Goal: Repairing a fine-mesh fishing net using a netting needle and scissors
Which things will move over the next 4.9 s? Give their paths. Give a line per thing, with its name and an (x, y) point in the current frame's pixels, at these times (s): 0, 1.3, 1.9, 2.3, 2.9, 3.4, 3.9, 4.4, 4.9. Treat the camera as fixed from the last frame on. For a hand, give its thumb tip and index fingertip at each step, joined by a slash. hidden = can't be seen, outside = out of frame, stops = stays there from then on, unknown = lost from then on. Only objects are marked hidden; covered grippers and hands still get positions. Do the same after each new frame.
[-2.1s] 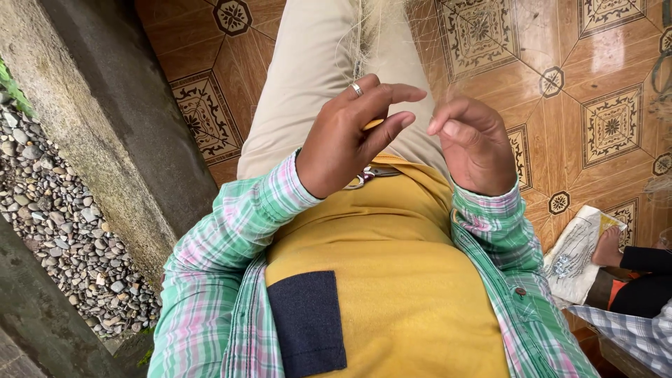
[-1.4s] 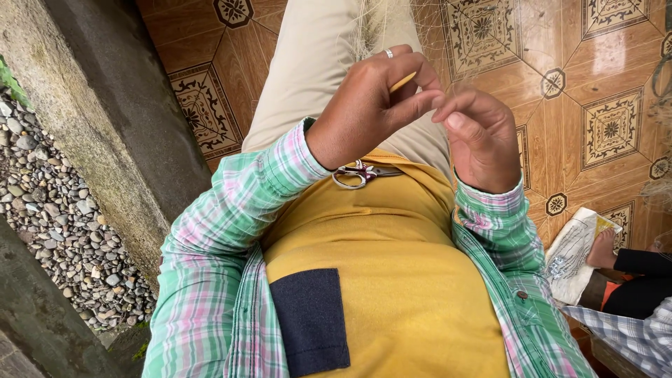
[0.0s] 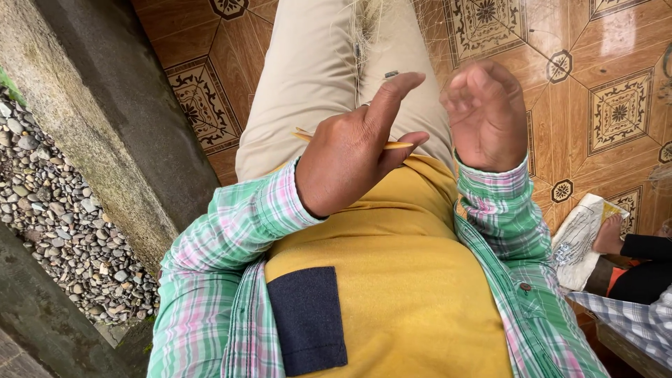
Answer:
yellow netting needle: (355, 141) (356, 125) (362, 133) (384, 154) (370, 138) (378, 107) (379, 86) (375, 57) (382, 78)
pale fine-mesh fishing net: (380, 23) (374, 30) (374, 28) (374, 33) (385, 36) (385, 38) (377, 33) (380, 26) (383, 19)
left hand: (424, 138)/(413, 87) (401, 124)/(402, 119) (416, 142)/(409, 130) (433, 158)/(429, 154) (423, 142)/(415, 135) (431, 109)/(430, 97) (440, 77)/(428, 68) (428, 48)/(429, 37) (430, 65)/(417, 63)
right hand: (472, 74)/(463, 86) (484, 61)/(472, 71) (495, 56)/(478, 65) (492, 74)/(478, 79) (524, 70)/(485, 72) (491, 68)/(480, 70) (501, 52)/(499, 47) (515, 50)/(523, 58) (512, 75)/(493, 68)

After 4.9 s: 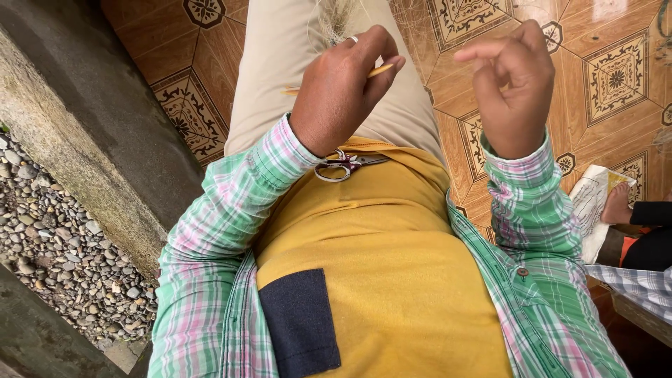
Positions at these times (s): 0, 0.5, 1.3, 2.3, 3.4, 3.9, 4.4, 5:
yellow netting needle: (352, 79) (356, 78) (366, 84) (358, 96) (345, 113) (339, 109) (331, 119) (323, 129)
left hand: (398, 61)/(384, 60) (413, 69)/(416, 43) (408, 85)/(392, 87) (397, 96)/(386, 99) (386, 113)/(377, 115) (378, 107)/(371, 112) (371, 112)/(364, 117) (363, 121)/(357, 126)
right hand: (485, 61)/(464, 56) (484, 74)/(468, 65) (494, 72)/(457, 70) (459, 88)/(454, 94) (395, 81)/(397, 70) (403, 76)/(407, 76) (383, 79)/(381, 74) (373, 98)/(372, 93)

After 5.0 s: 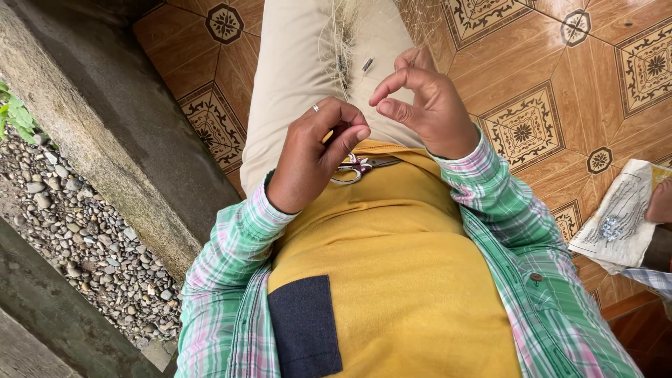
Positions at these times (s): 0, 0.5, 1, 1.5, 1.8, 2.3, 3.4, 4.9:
yellow netting needle: (328, 136) (331, 124) (278, 135) (340, 143) (351, 143) (350, 144) (369, 145) (424, 154)
pale fine-mesh fishing net: (350, 29) (339, 27) (335, 22) (339, 21) (342, 22) (345, 23) (351, 12) (345, 13)
left hand: (366, 127)/(361, 132) (358, 108)/(357, 106) (324, 110)/(317, 79) (392, 129)/(385, 111) (397, 130)/(383, 128) (397, 136)/(383, 132) (418, 142)/(408, 132) (399, 200)/(421, 193)
right hand: (377, 104)/(376, 99) (399, 113)/(395, 111) (427, 116)/(423, 113) (420, 122)/(422, 118) (419, 128)/(421, 123) (423, 133)/(424, 127) (440, 138)/(439, 137) (426, 114)/(427, 111)

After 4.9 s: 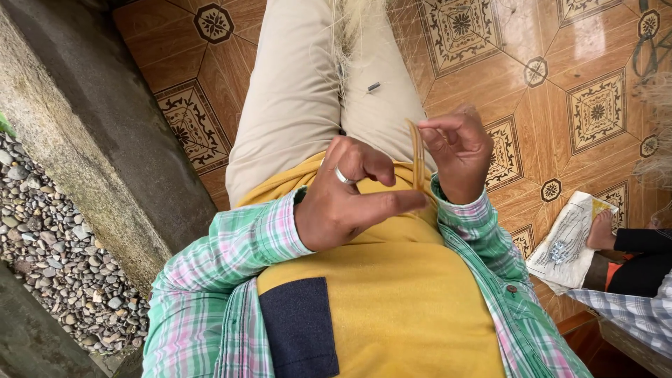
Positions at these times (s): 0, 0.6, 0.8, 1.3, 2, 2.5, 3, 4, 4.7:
yellow netting needle: (418, 166) (442, 207) (410, 185) (409, 220) (418, 207) (421, 205) (421, 199) (426, 201) (380, 182)
pale fine-mesh fishing net: (357, 26) (349, 47) (348, 49) (340, 50) (347, 51) stops
left hand: (405, 204)/(424, 199) (398, 170)/(384, 140) (426, 198)/(402, 182) (467, 254)/(449, 231) (469, 240)/(458, 223) (474, 240)/(463, 220) (464, 214)/(452, 200) (474, 226)/(459, 210) (414, 190)/(399, 186)
right hand: (423, 128)/(424, 126) (439, 112)/(440, 112) (441, 111)/(443, 111) (447, 114)/(447, 111) (487, 92)/(487, 92) (472, 84)/(459, 95) (489, 90)/(456, 84) (473, 106)/(457, 106) (479, 112)/(447, 89)

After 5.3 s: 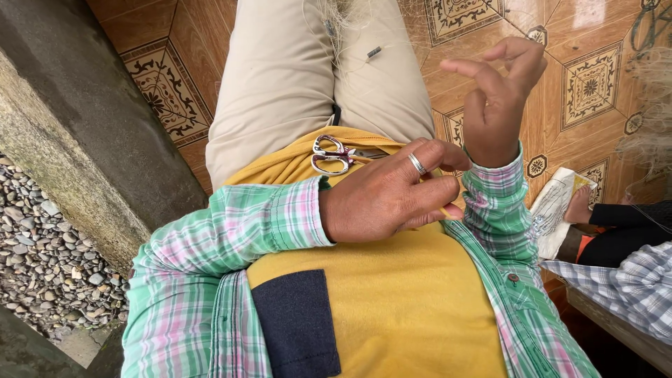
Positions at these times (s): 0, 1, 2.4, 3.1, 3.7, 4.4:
left hand: (460, 208)/(436, 196) (457, 222)/(439, 205) (459, 226)/(447, 205) (459, 228)/(447, 210) (457, 225)/(445, 207) (459, 220)/(441, 203)
right hand: (483, 93)/(445, 60) (467, 98)/(428, 86) (453, 77)/(430, 53) (453, 80)/(428, 53) (441, 76)/(442, 49) (454, 83)/(445, 55)

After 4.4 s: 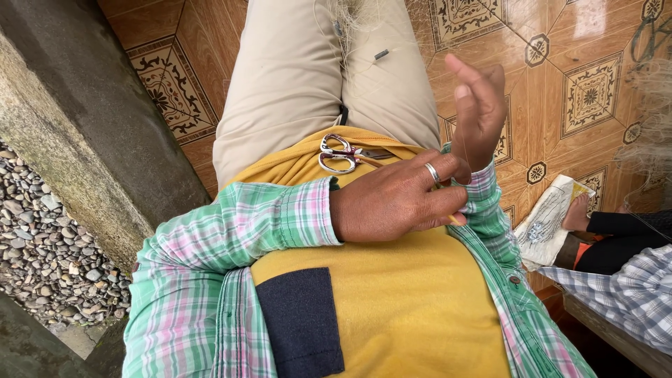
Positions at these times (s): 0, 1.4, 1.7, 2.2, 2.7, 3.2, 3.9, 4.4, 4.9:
yellow netting needle: (407, 189) (412, 151) (391, 120) (391, 111) (382, 111) (384, 113) (403, 124) (411, 125) (382, 131)
pale fine-mesh fishing net: (350, 19) outside outside outside stops
left hand: (465, 221)/(448, 204) (423, 161)/(421, 163) (398, 129)/(410, 99) (387, 116)/(394, 107) (384, 113)/(394, 111) (388, 116)/(397, 111) (412, 131)/(413, 111) (433, 141)/(448, 121) (426, 135)/(445, 113)
right hand: (462, 87)/(453, 59) (444, 93)/(439, 89) (435, 102)/(431, 99) (423, 113)/(419, 109) (411, 120)/(407, 116) (404, 125)/(400, 122) (411, 134)/(407, 129) (411, 134)/(410, 129) (402, 135)/(400, 128)

